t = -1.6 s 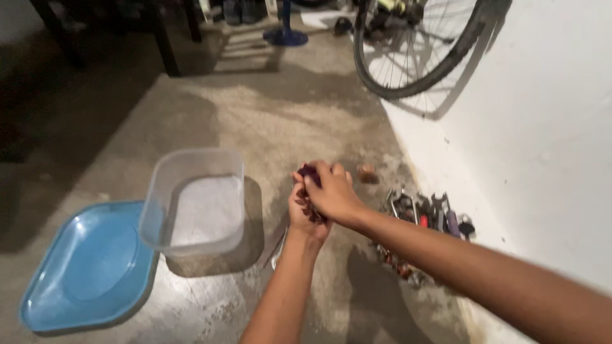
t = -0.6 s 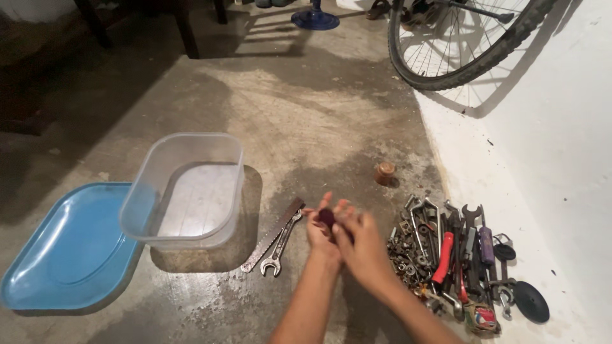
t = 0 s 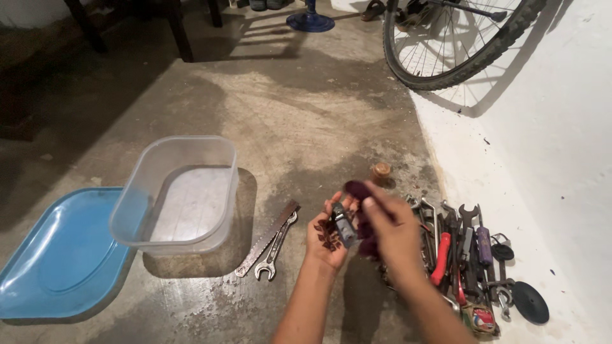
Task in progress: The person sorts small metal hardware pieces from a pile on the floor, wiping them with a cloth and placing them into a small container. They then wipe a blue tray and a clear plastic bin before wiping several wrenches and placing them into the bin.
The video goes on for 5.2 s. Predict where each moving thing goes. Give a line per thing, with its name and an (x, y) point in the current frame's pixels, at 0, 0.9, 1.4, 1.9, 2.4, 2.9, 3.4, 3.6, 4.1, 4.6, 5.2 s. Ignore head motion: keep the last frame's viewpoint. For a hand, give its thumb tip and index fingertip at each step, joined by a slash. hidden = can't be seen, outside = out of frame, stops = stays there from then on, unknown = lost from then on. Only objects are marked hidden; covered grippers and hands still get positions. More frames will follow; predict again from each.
maroon cloth: (363, 218) (348, 236) (345, 228) (363, 194) (444, 201) (491, 246) (486, 258) (512, 241) (497, 249) (388, 237) (358, 242)
short black and silver metal tool: (343, 225) (299, 241) (274, 221) (270, 227) (264, 233) stops
purple-handled screwdriver: (484, 246) (484, 246) (484, 246) (484, 246) (484, 246) (484, 246) (484, 246) (484, 246) (488, 231) (374, 229) (344, 265)
left hand: (327, 200)/(341, 192) (294, 221)/(294, 214) (270, 222)/(269, 216) (291, 218)/(297, 205) (322, 220)/(333, 200) (339, 225)/(350, 204) (325, 222)/(336, 202) (311, 209)/(324, 193) (308, 205)/(319, 187) (351, 205)/(355, 206) (362, 238)/(365, 253)
right hand: (367, 206)/(365, 189) (343, 218)/(337, 221) (342, 210)/(336, 209) (357, 180)/(365, 176) (444, 179)/(451, 191) (481, 225)/(499, 229) (469, 235)/(492, 241) (507, 221)/(508, 215) (483, 227)/(496, 229) (379, 215)/(386, 216) (351, 211)/(356, 216)

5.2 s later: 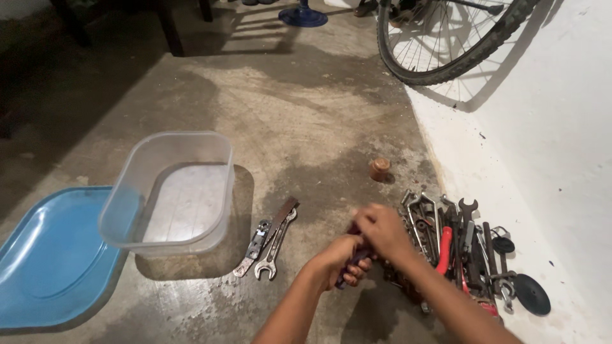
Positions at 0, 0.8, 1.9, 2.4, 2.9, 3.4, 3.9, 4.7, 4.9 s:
maroon cloth: (361, 244) (329, 266) (468, 216) (521, 239) (480, 256) (455, 201) (350, 133) (290, 172) (327, 150)
purple-handled screwdriver: (350, 268) (316, 225) (283, 218) (280, 222) (276, 227) (273, 231) stops
silver nail clipper with fold-out blade: (469, 236) (469, 236) (469, 236) (469, 236) (472, 226) (427, 177) (338, 139) (279, 151) (299, 156)
left hand: (365, 240)/(368, 255) (311, 201)/(328, 208) (282, 222)/(280, 216) (340, 184)/(351, 172) (359, 190)/(372, 177) (415, 157)/(429, 154) (333, 122)/(357, 119) (285, 151)/(297, 139) (299, 148)/(314, 141)
right hand: (353, 213)/(359, 218) (326, 248)/(330, 231) (473, 192)/(474, 205) (516, 217)/(520, 219) (458, 242)/(481, 240) (435, 169)/(433, 177) (341, 126)/(344, 106) (295, 152)/(295, 145) (343, 132)/(341, 123)

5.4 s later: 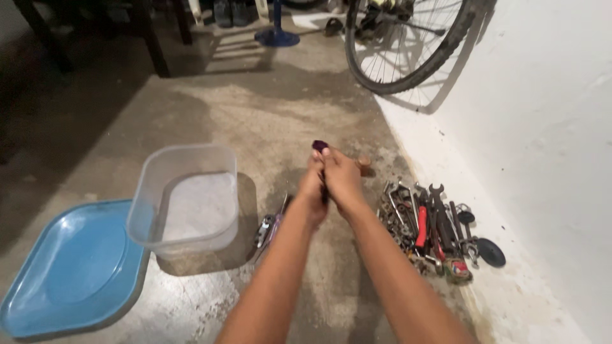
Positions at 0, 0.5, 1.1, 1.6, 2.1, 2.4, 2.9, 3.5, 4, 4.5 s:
maroon cloth: (320, 149) (334, 160) (376, 172) (310, 161) (306, 175) (274, 182) (281, 211) (359, 196) (310, 213) (354, 243)
silver nail clipper with fold-out blade: (302, 173) (296, 187) (361, 200) (336, 211) (315, 220) (314, 217) (313, 212) (312, 206) (301, 202) (276, 219)
left hand: (320, 158)/(332, 156) (306, 171)/(302, 174) (362, 199)/(370, 195) (304, 164)/(326, 159) (304, 183)/(327, 182) (281, 182)/(294, 178) (279, 199)/(291, 190) (306, 206)/(308, 199) (302, 199)/(302, 203) (283, 229)/(275, 221)
right hand: (329, 152)/(323, 155) (334, 145)/(339, 142) (384, 142)/(373, 158) (316, 170)/(319, 158) (313, 165)/(323, 144) (284, 186)/(285, 182) (276, 212)/(284, 197) (370, 175)/(363, 175) (305, 213)/(314, 208) (346, 218)/(354, 237)

